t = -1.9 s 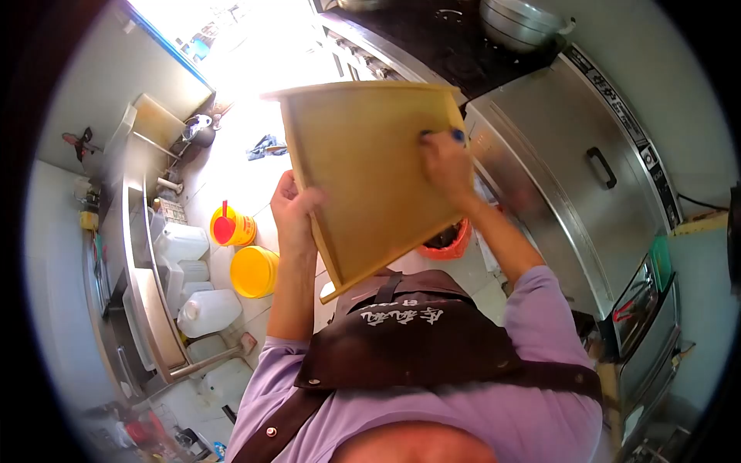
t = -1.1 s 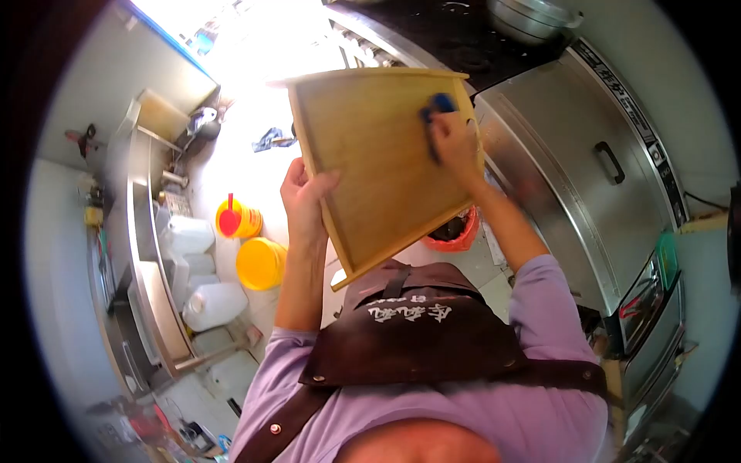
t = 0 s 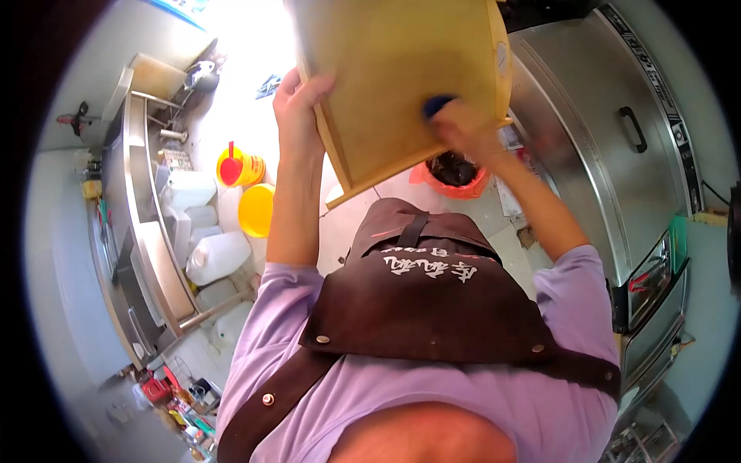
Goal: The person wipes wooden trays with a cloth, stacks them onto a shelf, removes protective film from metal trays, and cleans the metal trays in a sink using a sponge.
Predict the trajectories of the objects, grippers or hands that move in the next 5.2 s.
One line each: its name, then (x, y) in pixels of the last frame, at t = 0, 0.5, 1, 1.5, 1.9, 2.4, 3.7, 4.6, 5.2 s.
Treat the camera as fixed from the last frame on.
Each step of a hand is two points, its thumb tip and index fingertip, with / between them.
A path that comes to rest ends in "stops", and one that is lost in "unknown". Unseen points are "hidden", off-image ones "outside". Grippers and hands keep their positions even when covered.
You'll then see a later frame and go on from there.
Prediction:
wooden serving tray: (399, 75) (402, 76) (369, 78) (402, 85) (423, 99) (443, 124) (449, 117) (458, 97) (459, 104)
blue cloth: (439, 109) (373, 137) (389, 139) (403, 140) (464, 75) (519, 85) (511, 43) (521, 51) (527, 39)
left hand: (327, 77)/(326, 64) (334, 71)/(332, 66) (307, 79)/(301, 74) (337, 71)/(333, 71) (337, 83)/(319, 60) (363, 147)/(373, 124) (365, 109)/(393, 102) (337, 84)/(373, 68) (356, 92)/(387, 80)
right hand: (441, 126)/(438, 119) (376, 176)/(370, 172) (511, 156)/(509, 153) (412, 168)/(412, 158) (463, 107)/(464, 86) (511, 121)/(492, 90) (508, 48)/(503, 48) (512, 67)/(505, 49) (515, 52)/(515, 40)

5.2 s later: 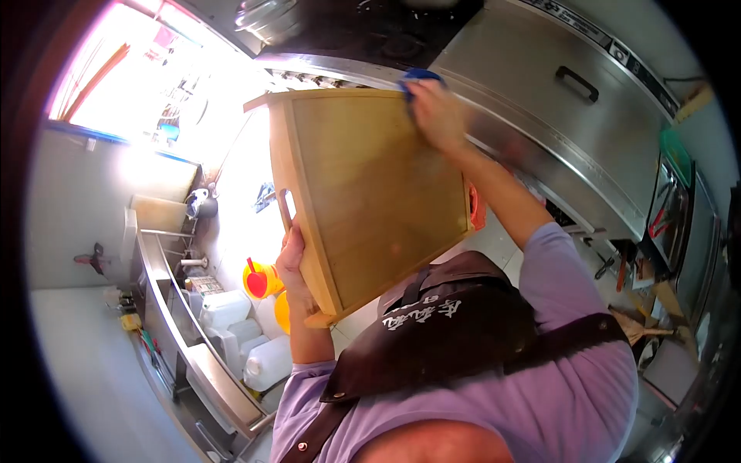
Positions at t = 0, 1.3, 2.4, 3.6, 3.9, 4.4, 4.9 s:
wooden serving tray: (373, 191) (353, 179) (352, 184) (362, 200) (349, 192) (331, 167) (341, 172)
blue cloth: (419, 82) (367, 215) (382, 178) (363, 164) (340, 212) (340, 196) (388, 172)
left hand: (292, 225)/(315, 200) (289, 188)/(307, 171) (307, 169)/(330, 154) (325, 172)/(339, 165) (314, 169)/(334, 159) (309, 158)/(322, 148) (282, 167)/(287, 157)
right hand: (416, 101)/(410, 91) (377, 249)/(372, 241) (373, 180)/(365, 171) (359, 180)/(356, 169) (337, 219)/(331, 209) (352, 222)/(339, 217) (388, 190)/(378, 170)

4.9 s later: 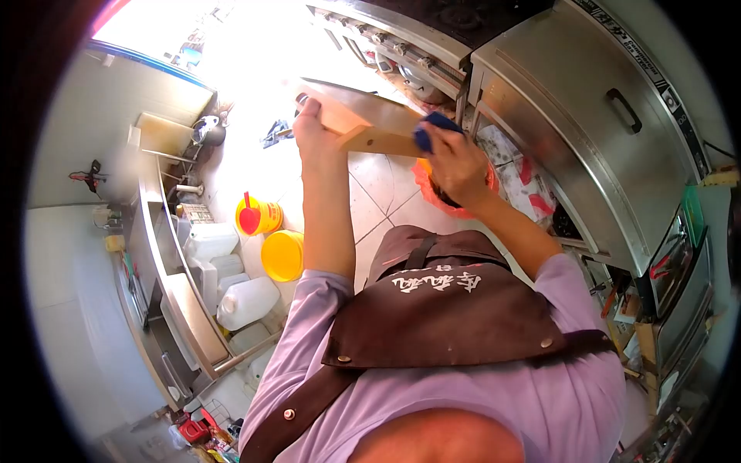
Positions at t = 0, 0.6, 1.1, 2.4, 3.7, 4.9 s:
wooden serving tray: (376, 118) (370, 112) (351, 104) (387, 144) (415, 189) (422, 178)
blue cloth: (435, 130) (445, 117) (462, 141) (517, 137) (377, 133) (522, 155)
left hand: (313, 98)/(321, 89) (278, 107)/(287, 98) (271, 120)/(284, 99) (278, 219)/(306, 196) (325, 199)/(358, 201) (346, 206)/(366, 222)
right hand: (429, 148)/(426, 123) (435, 138)/(436, 109) (470, 106)/(454, 117) (520, 114)/(531, 107) (365, 150)/(366, 136) (524, 136)/(515, 143)

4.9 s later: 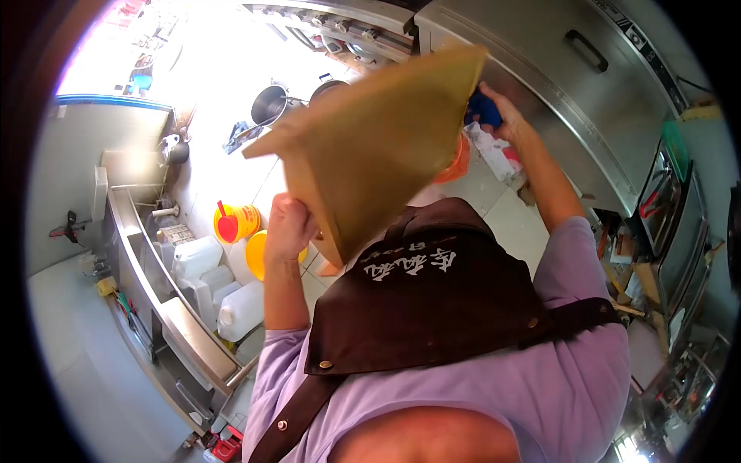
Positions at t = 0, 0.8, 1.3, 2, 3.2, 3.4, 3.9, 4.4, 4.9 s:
wooden serving tray: (376, 150) (369, 129) (363, 133) (377, 156) (317, 127) (326, 119) (310, 118) (324, 123) (327, 121)
blue cloth: (483, 109) (510, 70) (526, 96) (448, 42) (416, 120) (367, 162) (406, 121) (426, 59) (329, 165)
left hand: (296, 197)/(324, 208) (271, 217)/(296, 198) (261, 206)/(294, 187) (320, 213)/(320, 179) (254, 166)/(262, 148) (267, 152)/(273, 136) (250, 164)/(256, 148) (254, 170)/(260, 152) (281, 161)/(280, 143)
right hand: (481, 88)/(472, 97) (515, 81)/(496, 66) (520, 108)/(496, 85) (449, 48)/(456, 41) (428, 137)/(418, 135) (380, 176)/(370, 174) (422, 142)/(410, 137) (431, 72)/(426, 63) (334, 202)/(328, 196)

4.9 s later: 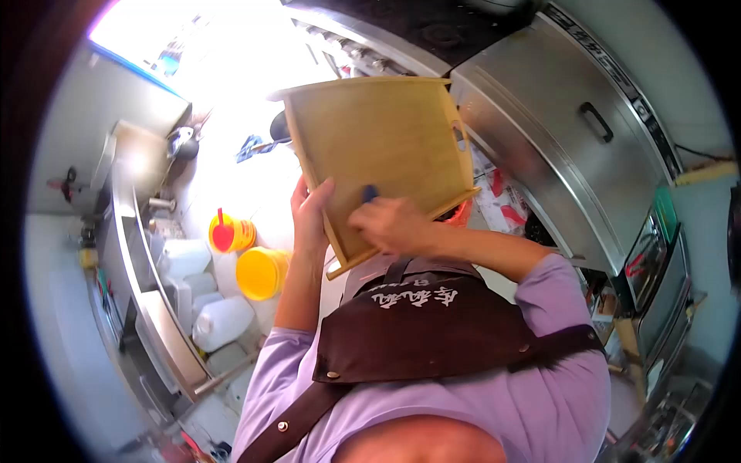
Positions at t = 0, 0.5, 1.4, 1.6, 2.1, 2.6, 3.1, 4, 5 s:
wooden serving tray: (376, 156) (361, 161) (445, 303) (465, 354) (524, 416) (525, 450) outside outside outside
blue cloth: (369, 197) (489, 209) (504, 322) hidden hidden hidden hidden outside outside
left hand: (327, 182)/(326, 165) (303, 193)/(308, 169) (362, 296)/(367, 280) (409, 334)/(421, 330) (541, 382)/(553, 391) (564, 418)/(574, 425) outside outside outside
right hand: (367, 232)/(363, 225) (486, 197)/(493, 185) (515, 300)/(519, 291) (535, 354)/(540, 346) (536, 445)/(543, 439) outside outside outside outside

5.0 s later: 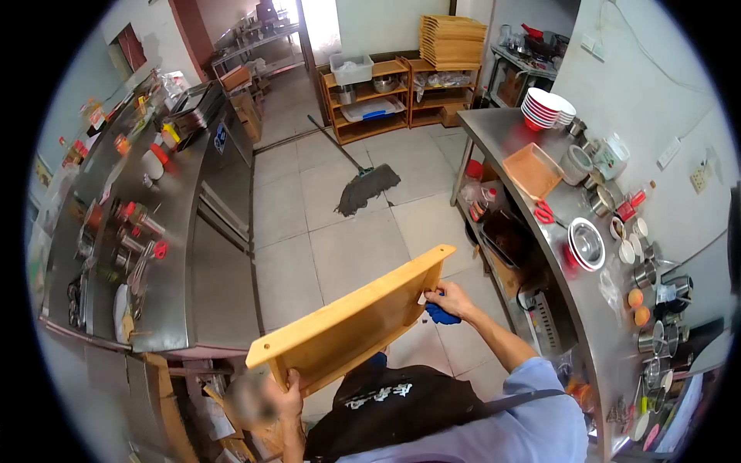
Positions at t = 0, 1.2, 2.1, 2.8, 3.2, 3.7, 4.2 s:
wooden serving tray: (353, 324) (385, 57) (439, 5) (455, 2) outside stops
blue cloth: (441, 313) (451, 106) (471, 102) (477, 72) (474, 63) stops
left hand: (295, 368)/(292, 373) (348, 63)/(345, 66) (409, 15)/(411, 17) (436, 12)/(437, 14) (436, 10)/(438, 12) (435, 12)/(433, 17) (435, 12)/(433, 17)
right hand: (427, 296)/(427, 294) (447, 97)/(446, 100) (475, 97)/(474, 100) (479, 70)/(479, 71) (476, 61)/(476, 62) (471, 62)/(471, 63) (470, 60)/(469, 62)

